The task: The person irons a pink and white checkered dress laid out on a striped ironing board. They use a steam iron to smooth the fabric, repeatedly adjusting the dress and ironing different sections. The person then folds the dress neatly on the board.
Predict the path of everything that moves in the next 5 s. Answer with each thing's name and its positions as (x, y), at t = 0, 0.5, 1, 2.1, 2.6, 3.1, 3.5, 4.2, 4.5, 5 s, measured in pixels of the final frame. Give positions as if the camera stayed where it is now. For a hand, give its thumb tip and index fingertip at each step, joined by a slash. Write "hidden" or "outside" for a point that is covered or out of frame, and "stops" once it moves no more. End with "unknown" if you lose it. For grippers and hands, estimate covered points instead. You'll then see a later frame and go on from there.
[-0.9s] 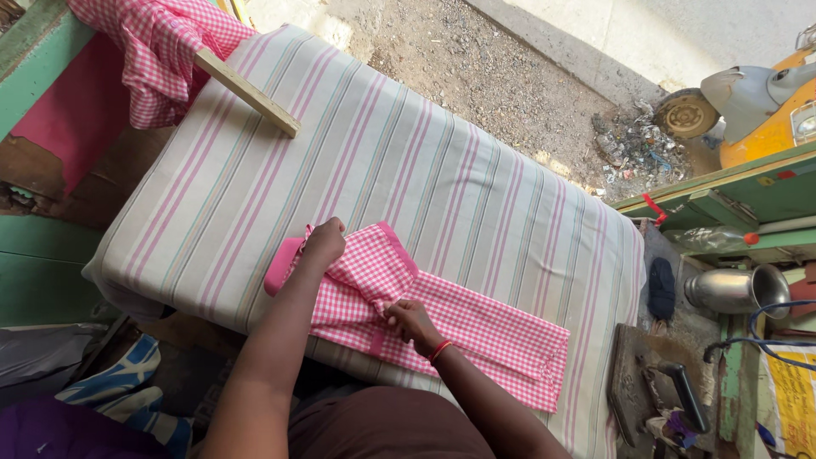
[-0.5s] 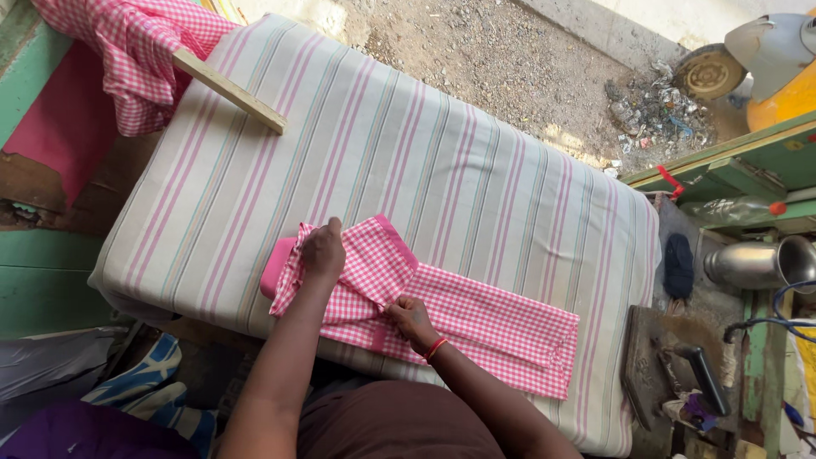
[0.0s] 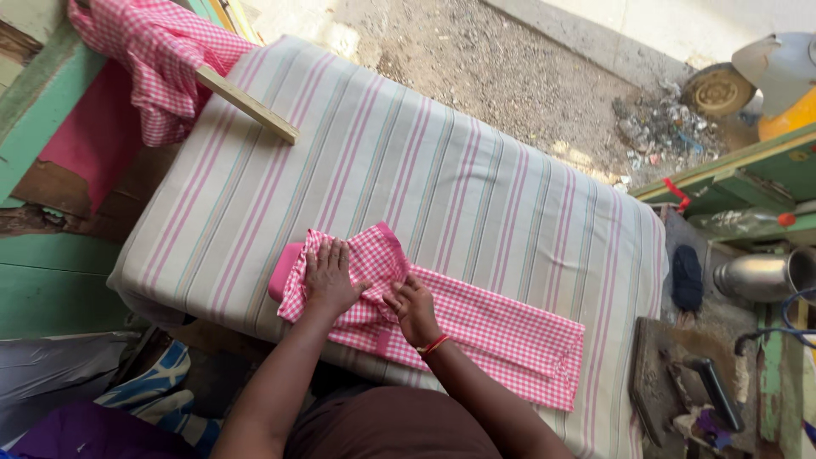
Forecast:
pink and white checkered dress with pink collar: (431, 321) (425, 322) (416, 316) (372, 301) (388, 296) (372, 302) (371, 305) (384, 305) (418, 301) (419, 299)
left hand: (370, 280)/(342, 240) (322, 259)/(318, 233) (402, 312)/(395, 269) (449, 380)/(440, 369) (442, 389)/(447, 372) (397, 282)/(390, 250) (360, 309)/(344, 275) (377, 272)/(372, 261) (328, 269)/(319, 252) (343, 294)/(335, 299)
right hand: (397, 287)/(403, 271) (433, 319)/(434, 306) (554, 354)/(584, 349) (369, 264)/(368, 233) (428, 324)/(432, 291) (413, 325)/(416, 291) (450, 307)/(456, 290) (439, 325)/(434, 323) (494, 328)/(487, 333) (481, 344)/(478, 344)

